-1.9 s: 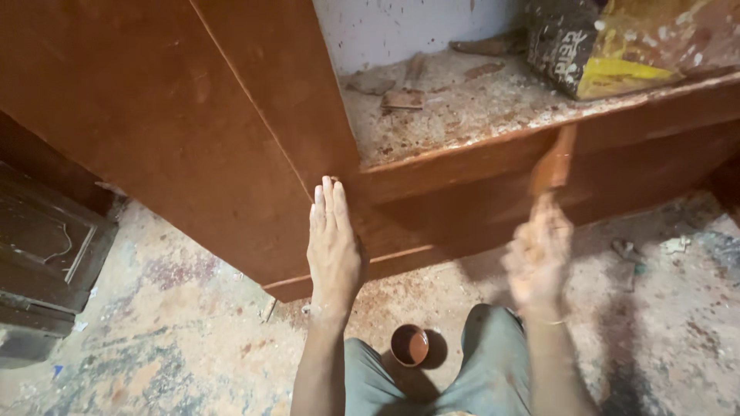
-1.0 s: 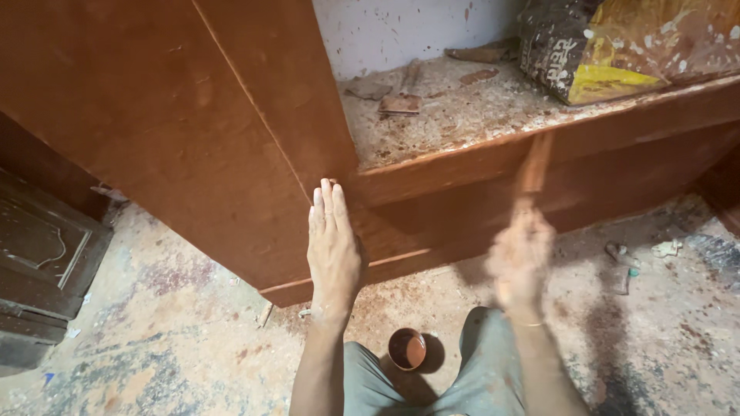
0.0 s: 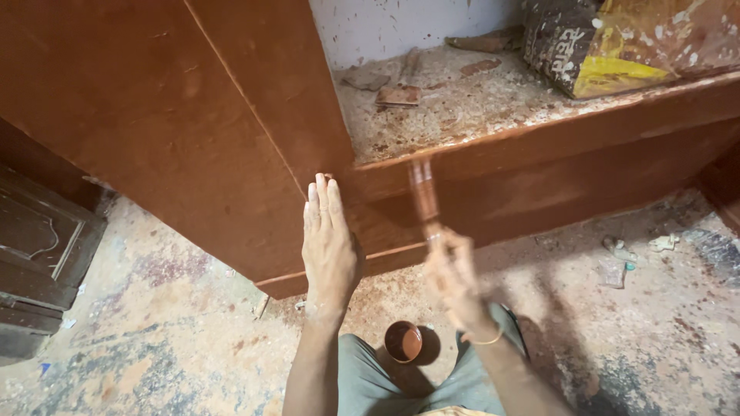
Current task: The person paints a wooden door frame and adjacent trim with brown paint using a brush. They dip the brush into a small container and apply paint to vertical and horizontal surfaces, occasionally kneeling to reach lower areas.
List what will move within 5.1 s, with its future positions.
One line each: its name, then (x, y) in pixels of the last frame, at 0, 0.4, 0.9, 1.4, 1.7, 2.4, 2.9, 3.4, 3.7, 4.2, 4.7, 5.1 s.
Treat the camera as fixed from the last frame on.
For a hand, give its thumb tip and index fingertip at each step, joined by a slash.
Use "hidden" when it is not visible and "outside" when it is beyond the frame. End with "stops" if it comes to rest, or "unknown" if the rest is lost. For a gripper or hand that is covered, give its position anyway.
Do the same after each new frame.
wide paintbrush with wooden handle: (429, 216) (506, 195) (408, 229) (572, 191) (452, 212) (550, 191) (484, 199) (452, 215) (426, 218) (540, 191) (492, 194) (486, 206)
right hand: (445, 253)/(437, 234) (518, 235)/(514, 212) (437, 264)/(431, 247) (566, 226)/(567, 209) (453, 257)/(455, 235) (529, 235)/(537, 219) (503, 244)/(496, 220) (453, 259)/(459, 236) (453, 261)/(443, 239) (521, 238)/(531, 222) (506, 240)/(502, 212) (484, 244)/(490, 232)

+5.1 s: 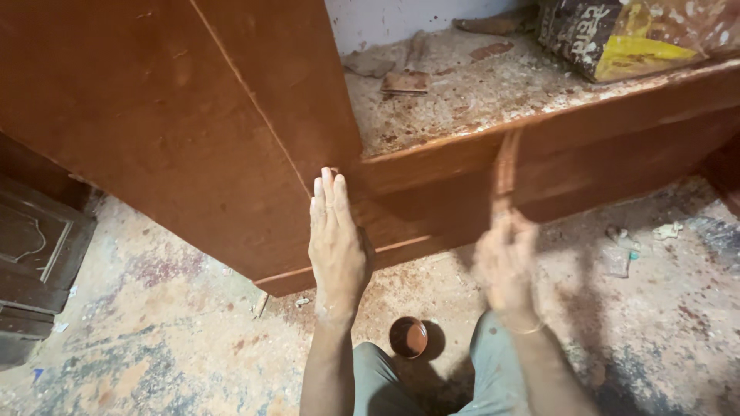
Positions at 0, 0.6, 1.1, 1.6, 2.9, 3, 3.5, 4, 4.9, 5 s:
wide paintbrush with wooden handle: (503, 193) (586, 184) (401, 245) (587, 186) (410, 230) (463, 199) (477, 199) (402, 249) (305, 250) (282, 271)
left hand: (343, 226)/(335, 176) (345, 231)/(337, 182) (343, 230)/(334, 180) (342, 231)/(335, 180) (342, 229)/(333, 179) (341, 231)/(333, 181) (341, 233)/(333, 184) (423, 287)/(427, 268) (334, 287)/(308, 260) (330, 294)/(294, 273)
right hand: (501, 234)/(507, 220) (584, 221)/(581, 203) (435, 271)/(424, 253) (569, 227)/(571, 209) (450, 256)/(436, 242) (489, 243)/(482, 225) (483, 237)/(477, 226) (432, 291)/(427, 262) (460, 192)/(464, 128) (459, 192)/(463, 128)

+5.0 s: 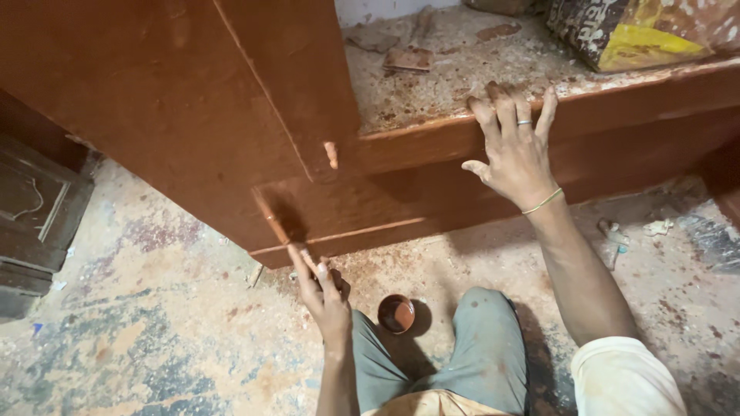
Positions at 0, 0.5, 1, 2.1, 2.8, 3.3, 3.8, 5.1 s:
wide paintbrush with wooden handle: (281, 235) (430, 204) (293, 216) (415, 195) (337, 206) (374, 193) (346, 204) (390, 193)
left hand: (327, 260)/(293, 238) (419, 250)/(405, 210) (335, 248)/(307, 224) (427, 244)/(409, 211) (368, 247)/(339, 221) (393, 243)/(375, 211) (376, 246)/(351, 219) (398, 249)/(380, 212)
right hand: (464, 168)/(475, 100) (466, 159)/(475, 96) (464, 157)/(475, 95) (470, 156)/(474, 93) stops

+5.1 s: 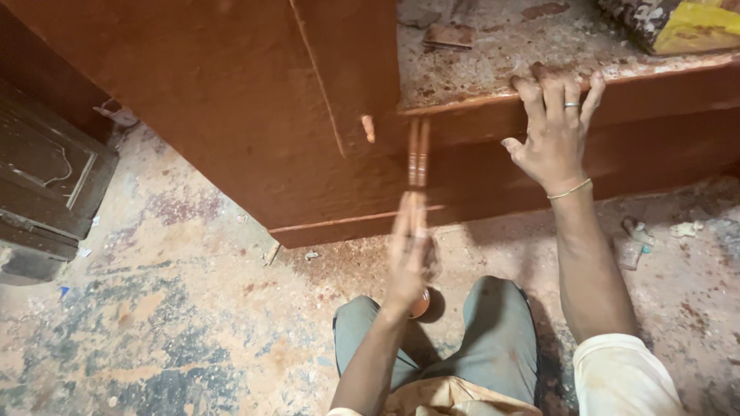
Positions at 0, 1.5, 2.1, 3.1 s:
wide paintbrush with wooden handle: (417, 180) (320, 222) (362, 268) (401, 297)
left hand: (422, 236)/(406, 198) (350, 255)/(325, 232) (370, 295)/(359, 274) (402, 322)/(399, 295)
right hand: (504, 144)/(519, 91) (468, 152)/(464, 114) (479, 149)/(474, 103) (475, 178)/(481, 150)

